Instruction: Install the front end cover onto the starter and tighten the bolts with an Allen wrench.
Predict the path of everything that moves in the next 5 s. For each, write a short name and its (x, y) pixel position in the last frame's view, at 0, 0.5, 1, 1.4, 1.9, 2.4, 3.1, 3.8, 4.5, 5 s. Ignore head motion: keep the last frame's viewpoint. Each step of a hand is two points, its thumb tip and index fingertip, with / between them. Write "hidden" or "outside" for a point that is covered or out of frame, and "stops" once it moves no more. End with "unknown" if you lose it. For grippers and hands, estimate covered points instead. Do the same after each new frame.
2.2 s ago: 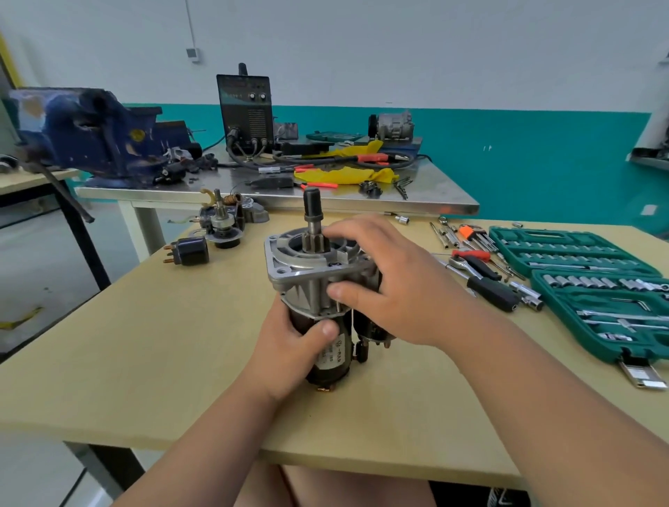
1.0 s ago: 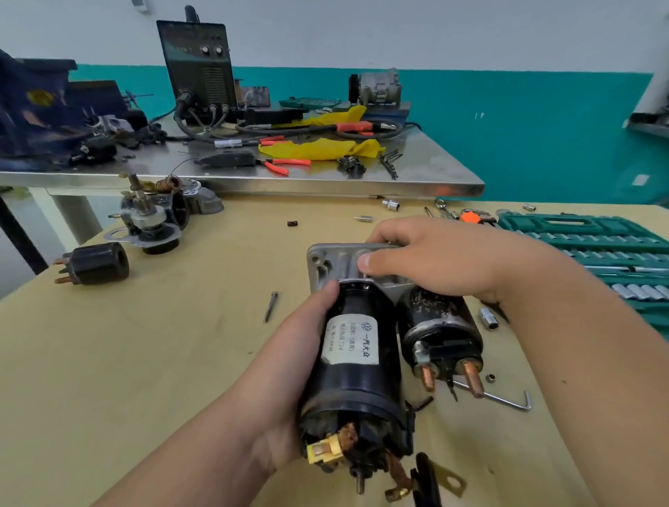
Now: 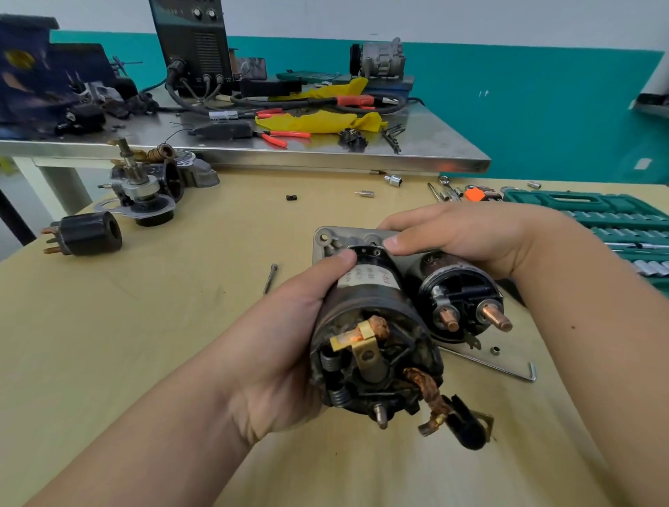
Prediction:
starter motor with silver end cover: (376, 314) (374, 320) (353, 284) (348, 284) (341, 288) (339, 291) (322, 280) (331, 284) (339, 288) (354, 297)
long socket-head bolt: hidden hidden (359, 212) (356, 228) (351, 271) (352, 274) (352, 269) (352, 264) (357, 269) (376, 282)
left hand: (367, 253)/(396, 292) (305, 278)/(331, 283) (351, 217)/(381, 249) (359, 265)/(379, 266) (359, 274)/(364, 248) (358, 278)/(368, 242) (362, 289)/(360, 262) (342, 290)/(357, 255) (344, 297)/(355, 263) (367, 293)/(362, 257)
right hand: (388, 253)/(364, 259) (377, 263)/(363, 256) (355, 227)/(341, 168) (355, 251)/(337, 167) (365, 287)/(326, 192) (365, 284)/(326, 185) (337, 274)/(340, 211) (346, 246)/(329, 164) (369, 242)/(352, 170) (385, 261)/(378, 189)

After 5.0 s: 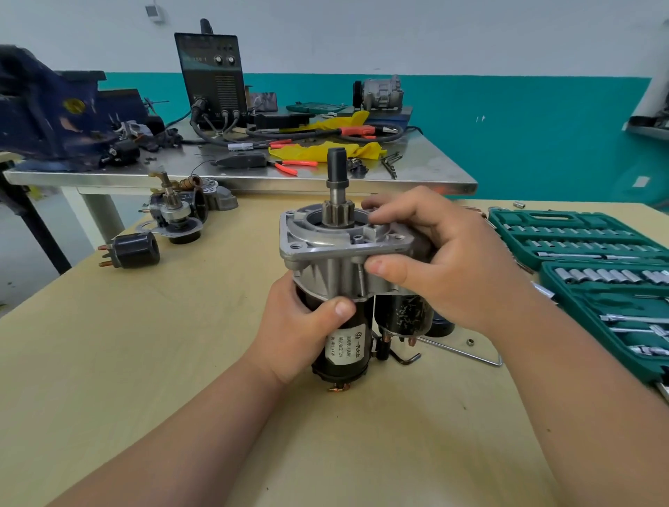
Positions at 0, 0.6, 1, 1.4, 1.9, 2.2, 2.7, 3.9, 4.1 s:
starter motor with silver end cover: (347, 287) (346, 286) (348, 284) (345, 283) (345, 284) (347, 284) (348, 283) (333, 272) (322, 267)
silver Allen wrench: (462, 352) (462, 352) (462, 352) (462, 352) (462, 352) (462, 352) (462, 352) (430, 344) (425, 342)
long socket-head bolt: (362, 277) (361, 278) (361, 277) (359, 276) (362, 277) (366, 280) hidden (338, 249) (318, 241)
left hand: (355, 283)/(356, 263) (367, 286)/(358, 266) (364, 287)/(359, 268) (364, 283)/(355, 265) (359, 286)/(354, 262) (360, 282)/(356, 262) (358, 280)/(352, 256) (332, 275)/(331, 276) (321, 263)/(316, 268)
right hand: (365, 260)/(360, 215) (364, 269)/(350, 229) (372, 256)/(353, 236) (359, 258)/(353, 235) (365, 255)/(355, 238) (369, 263)/(361, 246) (353, 269)/(337, 190) (401, 331)/(405, 336) (420, 334)/(431, 337)

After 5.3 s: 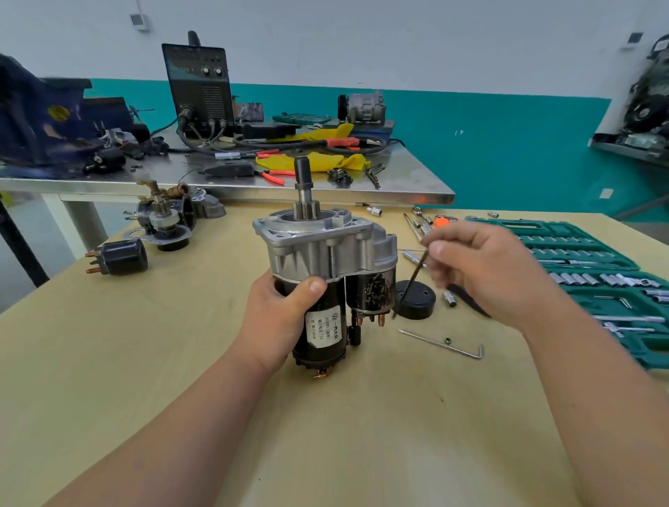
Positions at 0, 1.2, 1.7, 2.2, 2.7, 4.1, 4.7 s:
black Allen wrench: (412, 280) (354, 137) (338, 138) (339, 141) (256, 205) (341, 135) (347, 142)
left hand: (323, 280)/(323, 286) (331, 285)/(333, 264) (328, 288)/(333, 270) (323, 284)/(329, 267) (330, 282)/(328, 268) (332, 285)/(334, 264) (333, 285)/(335, 265)
right hand: (431, 247)/(419, 247) (376, 94)/(370, 87) (348, 91)/(345, 88) (350, 88)/(344, 94) (294, 181)/(286, 198) (343, 194)/(333, 189) (329, 196)/(339, 193)

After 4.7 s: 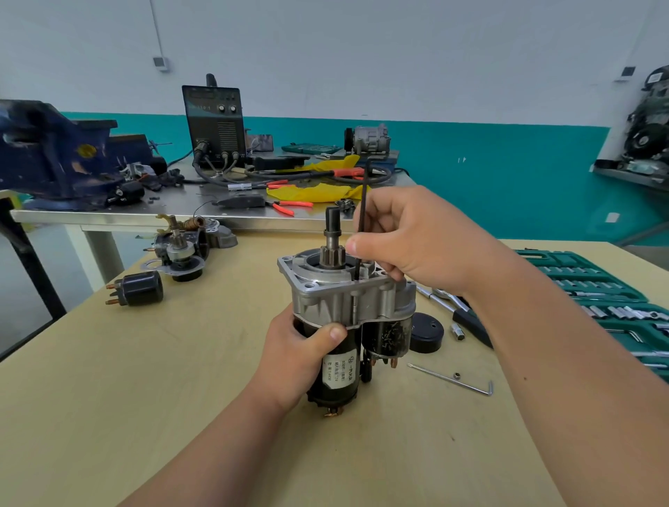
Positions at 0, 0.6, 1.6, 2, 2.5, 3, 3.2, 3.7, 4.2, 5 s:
starter motor with silver end cover: (341, 317) (341, 316) (335, 313) (330, 311) (337, 314) (331, 310) (335, 311) (333, 310) (337, 313) (329, 308)
black Allen wrench: (363, 214) (358, 215) (351, 214) (349, 208) (345, 214) (358, 210) (357, 209) (350, 208) (326, 221) (348, 205)
long socket-head bolt: (354, 308) (354, 308) (347, 303) (340, 299) (351, 306) (341, 300) (347, 302) (345, 300) (351, 304) (337, 296)
left hand: (345, 324)/(346, 301) (344, 323)/(345, 300) (338, 320)/(339, 313) (332, 317)/(333, 306) (340, 321)/(342, 303) (333, 316)/(337, 303) (335, 318)/(340, 307) (335, 317)/(339, 302) (341, 320)/(343, 305) (327, 315)/(331, 309)
right hand: (342, 241)/(351, 239) (329, 235)/(372, 249) (326, 220)/(368, 236) (339, 210)/(332, 227) (328, 217)/(355, 234) (342, 213)/(340, 224) (326, 212)/(363, 233) (331, 217)/(344, 234) (340, 227)/(318, 219) (339, 215)/(328, 227)

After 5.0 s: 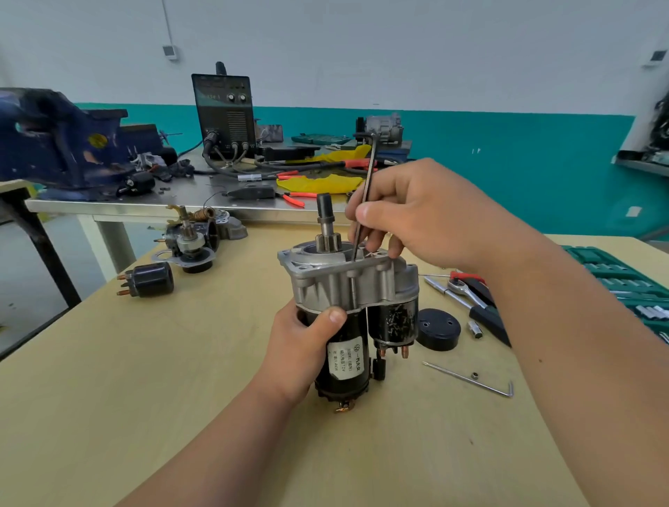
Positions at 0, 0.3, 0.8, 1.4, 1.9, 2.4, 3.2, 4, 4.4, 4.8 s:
starter motor with silver end cover: (343, 303) (346, 305) (355, 310) (358, 310) (353, 306) (353, 307) (353, 307) (347, 332) (353, 324) (323, 318)
black Allen wrench: (366, 195) (363, 200) (380, 210) (393, 210) (392, 205) (377, 205) (375, 207) (374, 249) (354, 219) (399, 215)
long socket-head bolt: (353, 292) (358, 296) (371, 305) (375, 305) (372, 298) (370, 300) (369, 300) hidden hidden hidden
left hand: (341, 311)/(345, 304) (348, 313)/(351, 302) (358, 321)/(358, 299) (359, 319)/(360, 302) (361, 312)/(358, 299) (355, 313)/(358, 297) (354, 315)/(358, 301) (403, 365)/(354, 305) (328, 273)/(332, 243) (277, 276)/(287, 264)
right hand: (356, 206)/(344, 219) (353, 216)/(349, 229) (356, 224)/(381, 240) (368, 207)/(377, 222) (381, 203)/(369, 210) (374, 220)/(360, 220) (373, 217)/(363, 219) (380, 258)/(352, 259) (350, 243)/(338, 246) (344, 313)/(341, 318)

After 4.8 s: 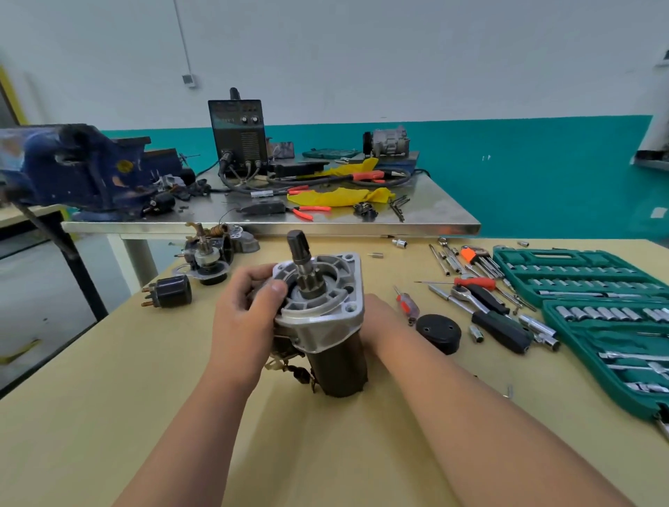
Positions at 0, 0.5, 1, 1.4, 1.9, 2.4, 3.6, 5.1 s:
starter motor with silver end cover: (322, 322) (337, 317) (351, 328) (353, 328) (356, 328) (377, 340) (358, 325) (365, 334)
black Allen wrench: (388, 226) (449, 217) (395, 266) (377, 280) (391, 294) (413, 288) (388, 234) (394, 215)
long socket-head bolt: hidden (402, 230) (370, 263) (364, 288) (369, 316) hidden (364, 323) hidden
left hand: (279, 285)/(289, 274) (314, 268)/(304, 268) (332, 261)/(316, 272) (343, 262)/(318, 273) (344, 259)/(318, 265) (400, 325)/(382, 257) (353, 318)/(350, 269) (386, 278)/(376, 273)
right hand: (348, 320)/(345, 325) (403, 236)/(385, 199) (363, 262)/(360, 242) (365, 267)/(355, 264) (370, 292)/(364, 296) (392, 287)/(394, 294) (390, 198)/(363, 202) (376, 229)/(386, 240)

